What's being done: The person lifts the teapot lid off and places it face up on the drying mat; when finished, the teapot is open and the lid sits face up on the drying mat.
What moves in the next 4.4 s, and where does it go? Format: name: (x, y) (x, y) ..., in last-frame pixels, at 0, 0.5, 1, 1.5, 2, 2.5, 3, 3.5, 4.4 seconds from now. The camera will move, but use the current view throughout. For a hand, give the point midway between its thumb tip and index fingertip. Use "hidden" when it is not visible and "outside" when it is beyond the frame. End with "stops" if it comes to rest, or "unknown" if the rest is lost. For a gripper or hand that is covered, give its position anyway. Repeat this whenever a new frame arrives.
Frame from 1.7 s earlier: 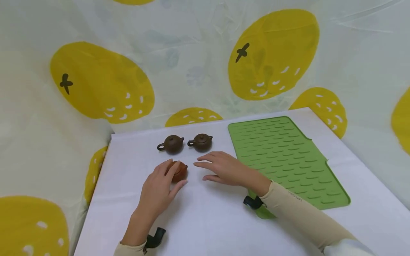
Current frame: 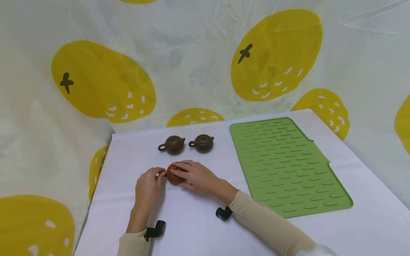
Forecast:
orange-red clay teapot lid: (176, 169) (176, 169) (176, 169) (175, 166) (177, 163) (185, 160) (197, 161) (212, 165) (239, 171)
right hand: (179, 179) (179, 180) (178, 179) (178, 178) (179, 174) (189, 170) (200, 168) (215, 173) (241, 175)

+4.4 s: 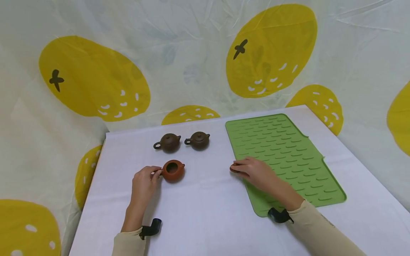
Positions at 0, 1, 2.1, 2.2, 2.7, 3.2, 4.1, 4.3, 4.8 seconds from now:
orange-red clay teapot lid: (236, 169) (254, 182) (254, 177) (253, 177) (254, 174) stops
right hand: (238, 172) (255, 184) (256, 177) (257, 176) (259, 171) (260, 170) (259, 169) (258, 168) (247, 158)

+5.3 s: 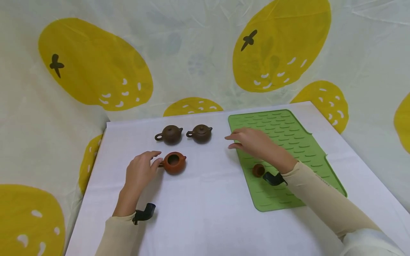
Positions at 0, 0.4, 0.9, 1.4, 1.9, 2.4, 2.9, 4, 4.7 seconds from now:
left hand: (164, 157) (173, 146) (185, 133) (192, 128) (195, 129) stops
right hand: (232, 144) (218, 138) (208, 135) (205, 134) (204, 136) (205, 136) (205, 136) (205, 135) (205, 132)

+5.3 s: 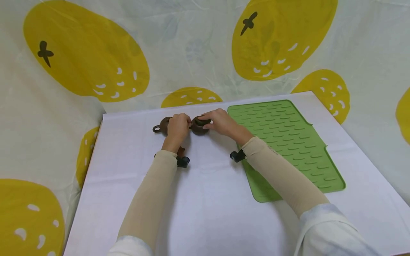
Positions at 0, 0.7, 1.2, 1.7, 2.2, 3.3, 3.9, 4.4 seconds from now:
dark brown clay teapot lid: (203, 120) (210, 119) (216, 120) (229, 126) (239, 131) (252, 146) stops
right hand: (205, 123) (211, 122) (219, 123) (234, 129) (244, 132) (257, 145) (255, 143) (255, 140)

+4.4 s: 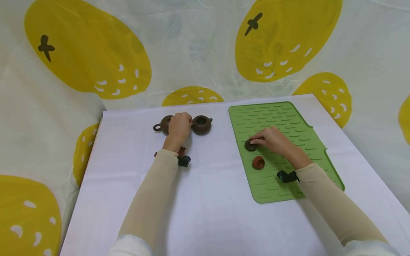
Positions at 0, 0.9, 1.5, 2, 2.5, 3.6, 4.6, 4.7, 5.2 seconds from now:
left hand: (196, 122) (196, 122) (196, 122) (196, 122) (194, 120) (167, 118) (161, 123) stops
right hand: (256, 142) (256, 140) (256, 141) (257, 139) (252, 133) (192, 122) (172, 128) stops

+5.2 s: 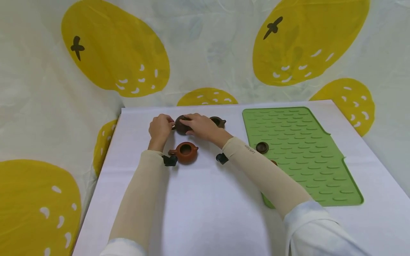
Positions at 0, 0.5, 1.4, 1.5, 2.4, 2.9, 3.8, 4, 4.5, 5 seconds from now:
dark brown clay teapot lid: (183, 120) (183, 120) (182, 117) (183, 117) (195, 114) (222, 108) (257, 125) (258, 130) stops
right hand: (186, 127) (186, 126) (185, 123) (186, 122) (199, 117) (227, 111) (262, 123) (262, 128) stops

